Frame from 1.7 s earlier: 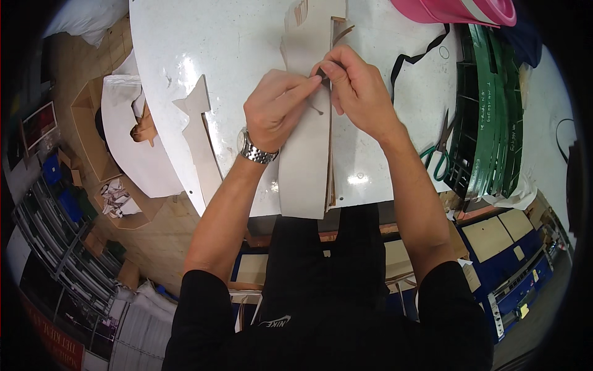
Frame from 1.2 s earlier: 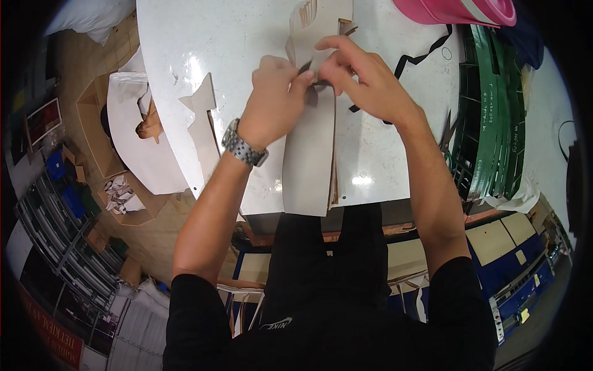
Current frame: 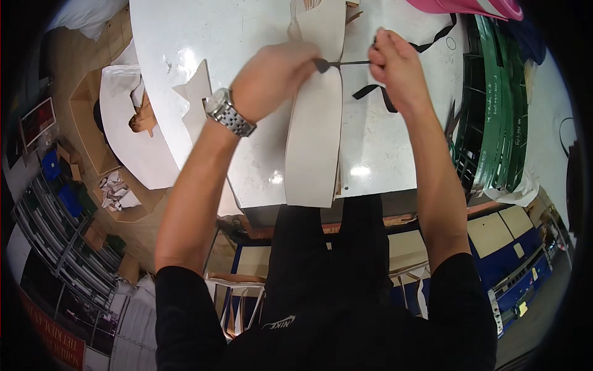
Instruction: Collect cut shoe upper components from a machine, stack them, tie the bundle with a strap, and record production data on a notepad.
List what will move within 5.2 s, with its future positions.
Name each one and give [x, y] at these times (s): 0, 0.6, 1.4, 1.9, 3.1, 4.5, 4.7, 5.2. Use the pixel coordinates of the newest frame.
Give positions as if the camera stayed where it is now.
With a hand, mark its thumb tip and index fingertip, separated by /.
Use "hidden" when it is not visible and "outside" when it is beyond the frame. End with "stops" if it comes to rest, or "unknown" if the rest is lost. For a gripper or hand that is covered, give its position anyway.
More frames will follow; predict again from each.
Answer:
black tie strap: [332, 64] [335, 55] [335, 61] [329, 65] hidden [308, 74] stops
left hand: [304, 61]/[307, 63] [324, 63]/[321, 60] [312, 65]/[312, 61] [313, 75]/[323, 64] [315, 56]/[306, 67] [274, 150]/[259, 127] [310, 123]/[304, 116] [405, 209]/[397, 195]
right hand: [376, 30]/[374, 48] [337, 44]/[339, 37] [356, 73]/[363, 71] [344, 69]/[343, 62] [329, 68]/[332, 58] [406, 245]/[408, 244] [390, 311]/[388, 310] outside

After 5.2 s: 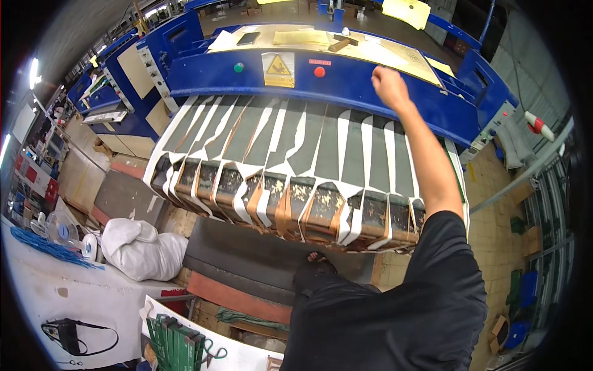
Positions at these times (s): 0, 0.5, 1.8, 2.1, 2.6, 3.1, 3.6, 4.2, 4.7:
left hand: [236, 352]/[240, 351] [263, 318]/[262, 317] outside outside stops
right hand: [370, 78]/[372, 77] [329, 50]/[331, 47] outside outside outside stops

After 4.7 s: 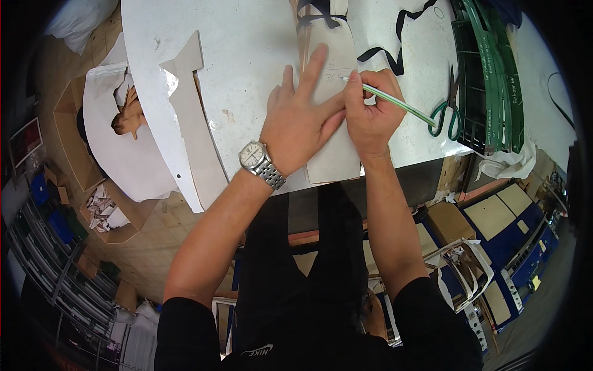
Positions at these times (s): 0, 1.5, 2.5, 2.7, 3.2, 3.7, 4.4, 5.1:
stack of beige shoe upper pieces: [332, 54] [320, 138] [282, 321] outside [83, 298] hidden hidden hidden
black tie strap: [322, 12] [311, 125] [222, 304] outside hidden hidden hidden hidden
green and white pen: [391, 100] [375, 189] [374, 263] [336, 290] [237, 343] [339, 354] outside outside
left hand: [339, 114]/[350, 90] [326, 206]/[309, 185] [268, 350]/[293, 312] outside/[210, 354] [80, 314]/[77, 295] [206, 260]/[220, 245] [426, 303]/[427, 293] [443, 306]/[446, 301]
right hand: [348, 75]/[353, 77] [364, 167]/[349, 157] [353, 259]/[333, 243] [310, 293]/[295, 264] [211, 333]/[209, 311] [315, 346]/[309, 328] [400, 368]/[401, 367] outside

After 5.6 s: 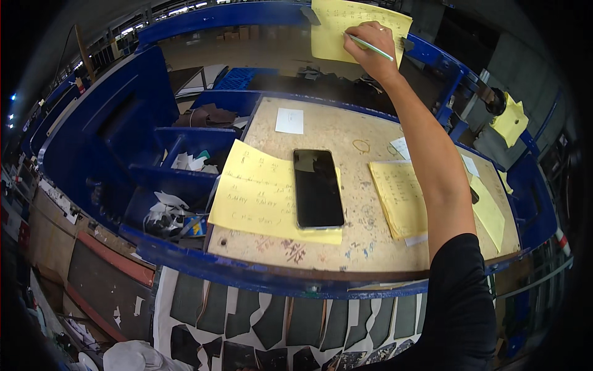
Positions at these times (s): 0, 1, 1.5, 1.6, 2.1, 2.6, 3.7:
green and white pen: [369, 45] [359, 47] [349, 16] [350, 16] [355, 9] [383, 34] [367, 46]
left hand: outside [306, 44]/[287, 30] [315, 15]/[293, 11] [314, 16]/[294, 11] [317, 15]/[297, 14] [316, 12]/[295, 12] [316, 10]/[295, 9]
right hand: [345, 38]/[346, 33] [344, 32]/[344, 22] [338, 6]/outside [342, 4]/outside [354, 0]/outside [357, 3]/outside [342, 28]/[344, 26]

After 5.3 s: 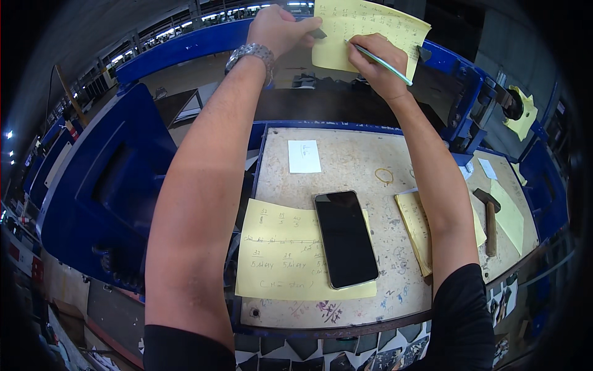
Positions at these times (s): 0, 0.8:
right hand: [350, 46]/[353, 43] [338, 41]/[342, 37]

